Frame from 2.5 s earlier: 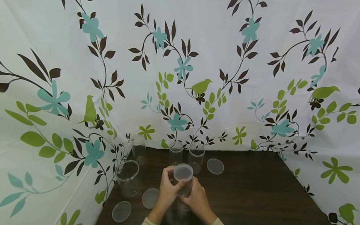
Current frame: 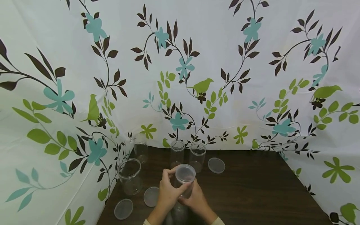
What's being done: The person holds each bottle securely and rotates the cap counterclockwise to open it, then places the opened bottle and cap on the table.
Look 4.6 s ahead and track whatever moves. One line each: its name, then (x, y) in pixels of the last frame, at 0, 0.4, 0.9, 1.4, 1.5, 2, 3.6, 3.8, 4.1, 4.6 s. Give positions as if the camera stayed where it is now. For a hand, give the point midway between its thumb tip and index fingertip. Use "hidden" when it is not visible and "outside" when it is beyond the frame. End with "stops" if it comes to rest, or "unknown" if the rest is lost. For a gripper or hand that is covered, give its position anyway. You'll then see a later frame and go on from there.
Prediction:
clear plastic jar: (184, 187) (183, 188) (186, 188) (189, 181) (190, 180) (191, 175) (193, 173) stops
round translucent lid: (185, 173) (182, 172) (167, 169) (165, 185) (164, 192) (159, 211) (150, 219) stops
left hand: (182, 179) (179, 175) (167, 170) (165, 186) (165, 193) (159, 214) unknown
right hand: (180, 190) (179, 191) (182, 190) (186, 183) (187, 182) (189, 177) stops

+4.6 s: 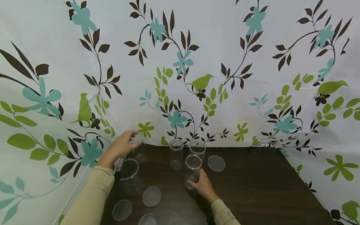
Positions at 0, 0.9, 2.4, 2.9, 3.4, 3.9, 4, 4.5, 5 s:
tall clear plastic jar: (139, 149) (139, 147) (142, 134) (153, 165) (165, 183) (175, 195) (175, 195) (179, 188) (179, 189)
round translucent lid: (137, 137) (137, 136) (132, 122) (151, 147) (169, 166) (182, 177) (182, 177) (188, 173) (187, 173)
left hand: (136, 140) (134, 139) (133, 122) (151, 148) (164, 169) (174, 181) (175, 183) (180, 191) (181, 193)
right hand: (190, 179) (190, 178) (190, 178) (190, 178) (194, 169) (179, 177) (179, 177) (184, 173) (181, 175)

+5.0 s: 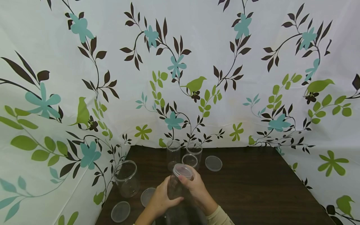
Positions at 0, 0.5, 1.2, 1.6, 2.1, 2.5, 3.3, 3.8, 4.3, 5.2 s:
tall clear plastic jar: (176, 188) (176, 190) (176, 193) (176, 196) (175, 199) (173, 192) stops
round translucent lid: (183, 172) (184, 174) (184, 176) (184, 179) (183, 181) (180, 174) (182, 175) (182, 176) (182, 176) (180, 174)
left hand: (178, 191) (179, 195) (180, 199) (179, 203) (179, 205) (177, 199) stops
right hand: (177, 173) (178, 176) (179, 178) (179, 181) (179, 184) (179, 176) (177, 177) (177, 178) (178, 175) (176, 177)

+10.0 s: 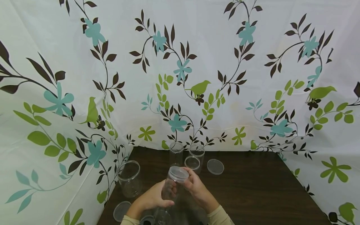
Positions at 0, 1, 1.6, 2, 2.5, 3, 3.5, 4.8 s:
round translucent lid: (178, 173) (175, 172) (180, 175) (176, 173) (181, 175) (180, 176) (177, 174) (195, 169)
left hand: (173, 198) (171, 197) (175, 201) (171, 198) (174, 201) (174, 200) (172, 198) (167, 193)
right hand: (179, 176) (179, 177) (177, 177) (179, 178) (176, 179) (178, 176) (180, 178) (195, 171)

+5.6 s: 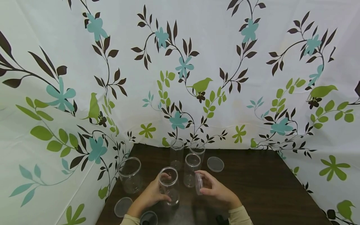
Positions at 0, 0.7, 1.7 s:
round translucent lid: (199, 184) (199, 186) (201, 201)
right hand: (197, 183) (196, 188) (202, 205)

